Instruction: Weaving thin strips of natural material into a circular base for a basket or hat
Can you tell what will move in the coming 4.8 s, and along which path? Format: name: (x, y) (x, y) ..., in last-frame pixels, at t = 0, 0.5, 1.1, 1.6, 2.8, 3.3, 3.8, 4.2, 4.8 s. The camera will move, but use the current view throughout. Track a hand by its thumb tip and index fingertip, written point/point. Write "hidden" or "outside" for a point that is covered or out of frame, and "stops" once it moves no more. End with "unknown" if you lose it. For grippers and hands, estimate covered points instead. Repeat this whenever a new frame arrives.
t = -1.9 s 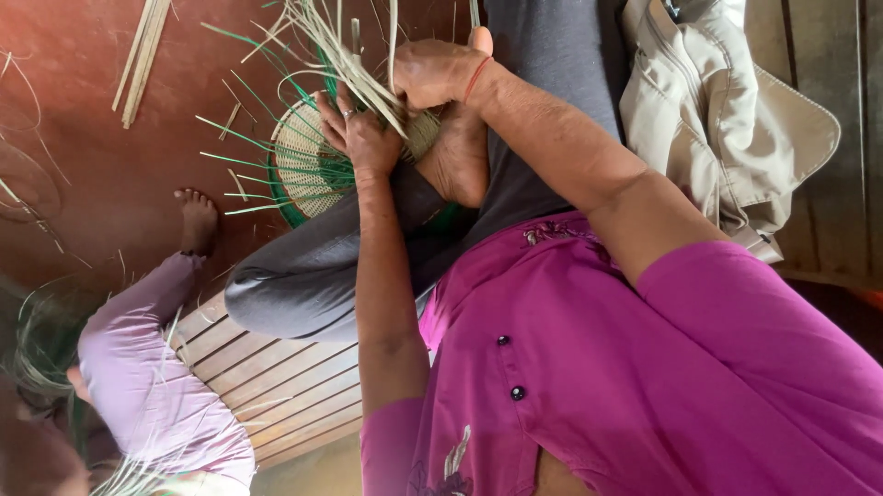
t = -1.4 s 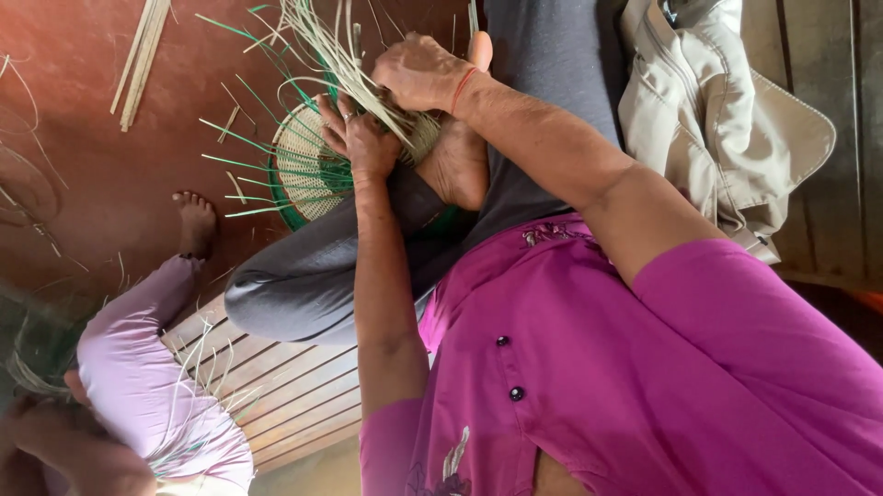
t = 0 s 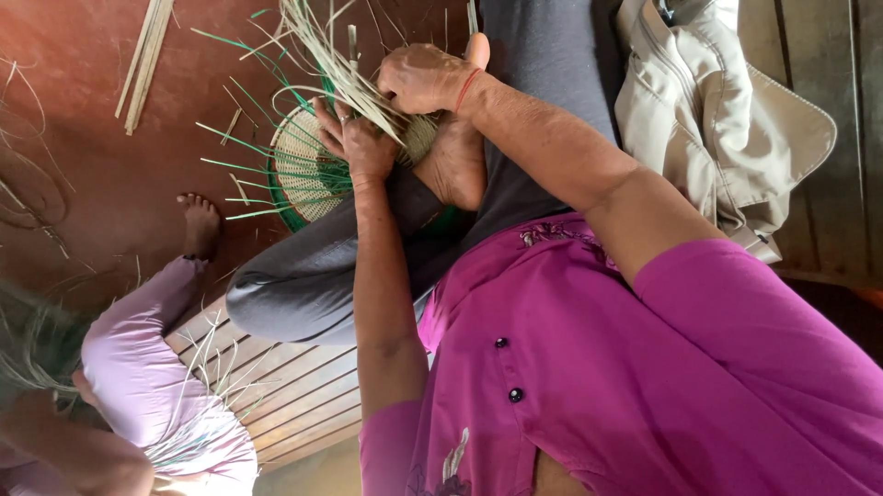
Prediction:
bundle of pale weaving strips: (350, 83) (347, 85) (351, 81) (346, 81) (348, 125) (389, 152) (418, 134) (403, 134) (399, 121)
left hand: (400, 112)/(362, 96) (393, 113)/(363, 92) (399, 109)/(375, 102) (403, 106)/(367, 99) (219, 49)/(216, 53) (146, 105)/(83, 145) (365, 114)/(365, 84) (512, 197)/(496, 153) (423, 154)/(422, 131)
right hand: (403, 100)/(394, 98) (405, 109)/(404, 97) (412, 101)/(397, 104) (371, 92)/(376, 89) (493, 230)/(515, 245) (567, 186)/(610, 196) (426, 106)/(418, 110) (394, 31)/(382, 39) (409, 97)/(409, 101)

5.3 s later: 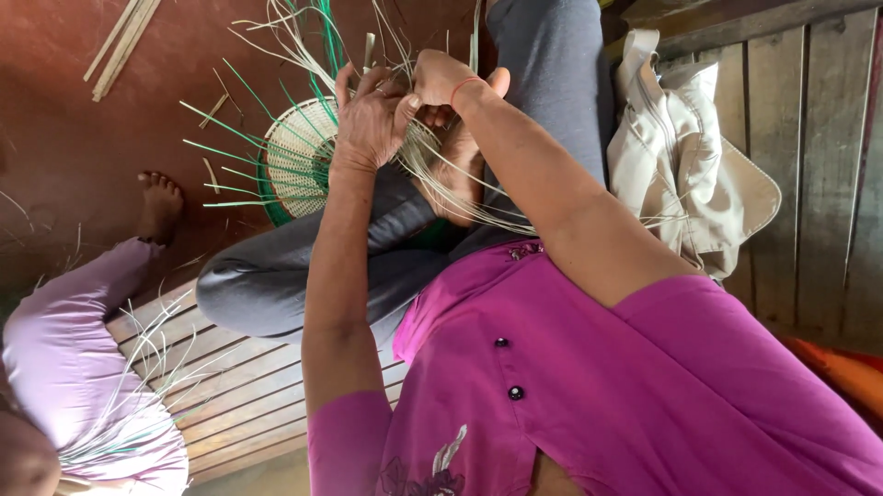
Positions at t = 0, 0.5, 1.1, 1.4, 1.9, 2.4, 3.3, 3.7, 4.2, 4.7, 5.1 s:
left hand: (419, 93)/(409, 106) (428, 99)/(404, 102) (403, 107)/(390, 116) (405, 121)/(398, 123) (416, 89)/(404, 95) (421, 94)/(415, 104) (398, 101)/(394, 104) (405, 120)/(400, 124) (388, 71)/(409, 68) (399, 79)/(383, 82) (396, 90)/(378, 107)
right hand: (422, 103)/(423, 113) (425, 110)/(418, 120) (417, 113)/(412, 116) (418, 112)/(413, 112) (417, 124)/(418, 120) (421, 106)/(425, 118) (422, 118)/(413, 119) (422, 118)/(411, 118) (412, 111)/(420, 119) (418, 107)/(426, 120) (414, 118)/(423, 123)

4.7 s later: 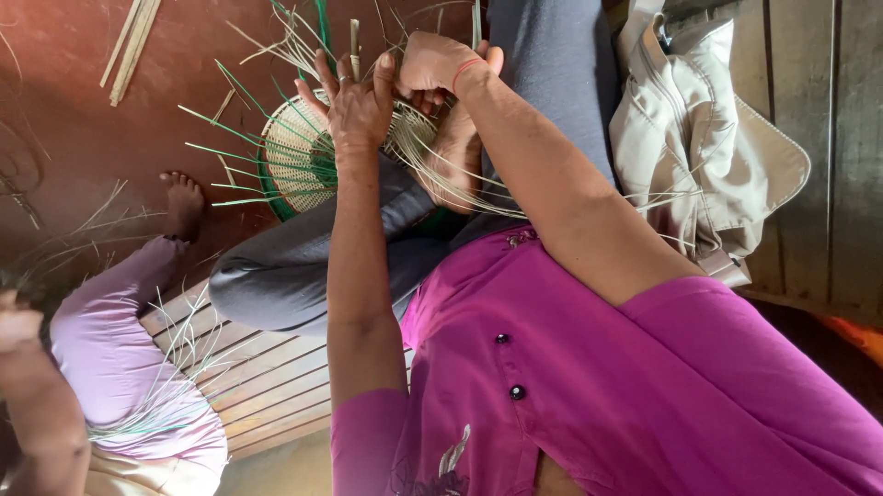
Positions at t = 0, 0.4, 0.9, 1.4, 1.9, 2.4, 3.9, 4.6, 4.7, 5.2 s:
single thin pale strip: hidden hidden hidden hidden hidden hidden (397, 125) (397, 125) (380, 131) (303, 219)
left hand: (386, 62)/(375, 66) (384, 75)/(370, 93) (392, 104)/(388, 100) (382, 63)/(385, 47) (384, 53)/(354, 60) (398, 102)/(385, 99) (389, 139)/(386, 136) (382, 143)/(382, 139) (353, 159)/(350, 155) (305, 301)/(321, 271)
right hand: (409, 90)/(419, 103) (407, 102)/(417, 106) (411, 102)/(413, 104) (404, 87)/(410, 96) (405, 92)/(413, 99) (405, 97)/(408, 93) (408, 105)/(391, 88) (411, 93)/(412, 97) (415, 89)/(412, 92) (403, 93)/(402, 95)

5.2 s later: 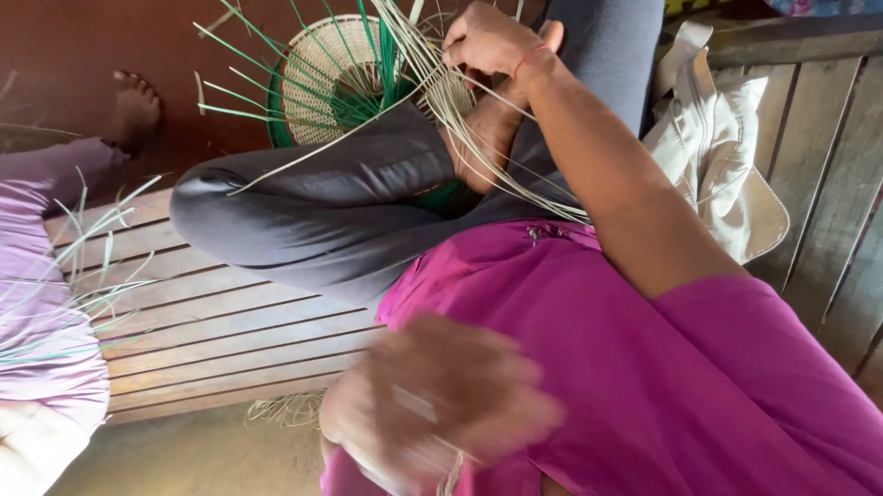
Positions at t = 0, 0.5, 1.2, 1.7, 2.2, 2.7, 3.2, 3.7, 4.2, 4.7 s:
bundle of pale weaving strips: (436, 85) (431, 87) (427, 71) (429, 74) (422, 60) (405, 44) outside (351, 8) (353, 49) (338, 1)
single thin pale strip: (328, 146) (328, 146) (265, 134) hidden hidden hidden hidden hidden hidden hidden
right hand: (436, 60)/(432, 62) (444, 66)/(439, 68) (450, 60)/(441, 61) (449, 62)/(442, 68) (446, 59)/(441, 65) (441, 64)/(429, 61) (415, 76)/(411, 54) (403, 71)/(423, 60) (421, 96)/(422, 90) (376, 39)/(400, 33)

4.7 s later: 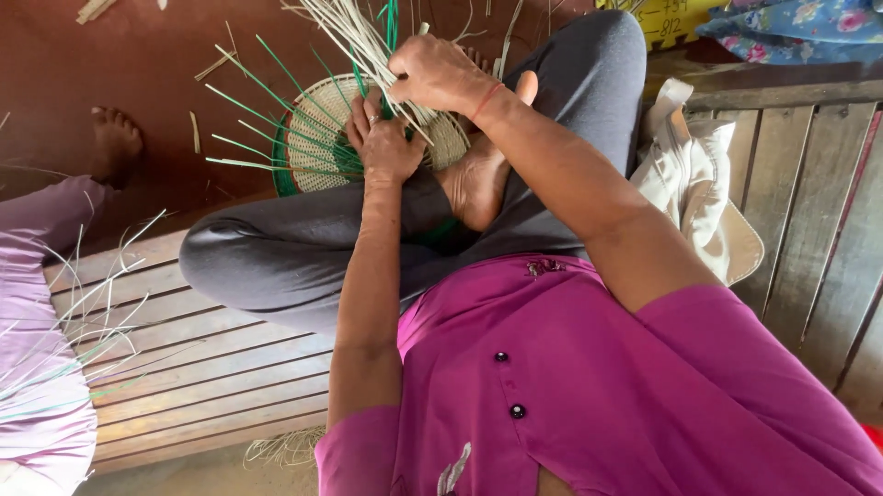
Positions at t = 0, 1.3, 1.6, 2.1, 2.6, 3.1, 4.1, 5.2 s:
bundle of pale weaving strips: (370, 55) (379, 77) (372, 71) (363, 64) (382, 72) (374, 85) (378, 84) (390, 79)
left hand: (421, 135)/(408, 116) (403, 137)/(394, 125) (416, 137)/(395, 114) (419, 132)/(391, 98) (412, 134)/(394, 110) (418, 134)/(411, 117) (409, 129)/(399, 106) (421, 131)/(395, 111)
right hand: (401, 88)/(424, 85) (428, 128)/(426, 125) (427, 110)/(421, 112) (410, 114)/(416, 110) (431, 124)/(436, 119) (425, 123)/(425, 121) (426, 123)/(416, 121) (436, 131)/(432, 127)

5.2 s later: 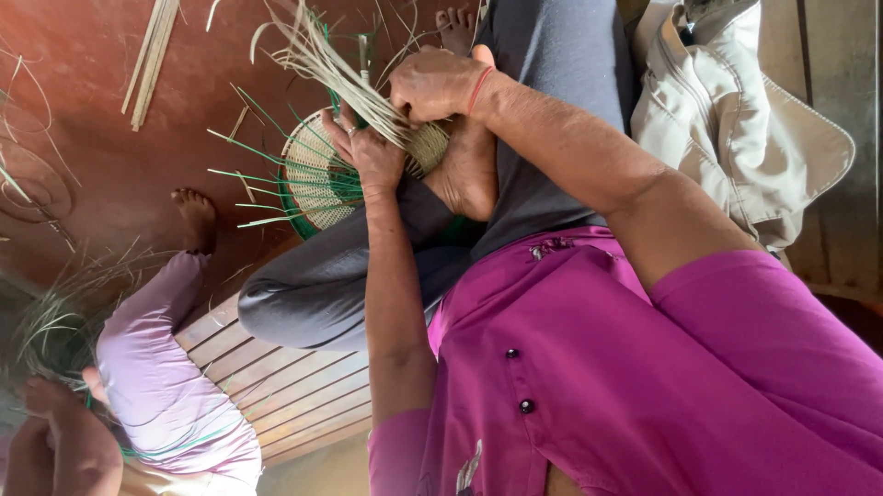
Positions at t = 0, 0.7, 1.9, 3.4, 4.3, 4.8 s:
bundle of pale weaving strips: (353, 88) (349, 100) (344, 102) (322, 93) (342, 123) (410, 125)
left hand: (410, 120)/(380, 109) (397, 120)/(380, 107) (391, 113)/(372, 103) (373, 102)/(359, 93) (225, 64)/(222, 64) (143, 143)/(126, 138)
right hand: (419, 118)/(414, 115) (399, 99)/(404, 90) (402, 110)/(400, 113) (382, 127)/(378, 124) (451, 198)/(487, 219) (698, 227)/(730, 214)

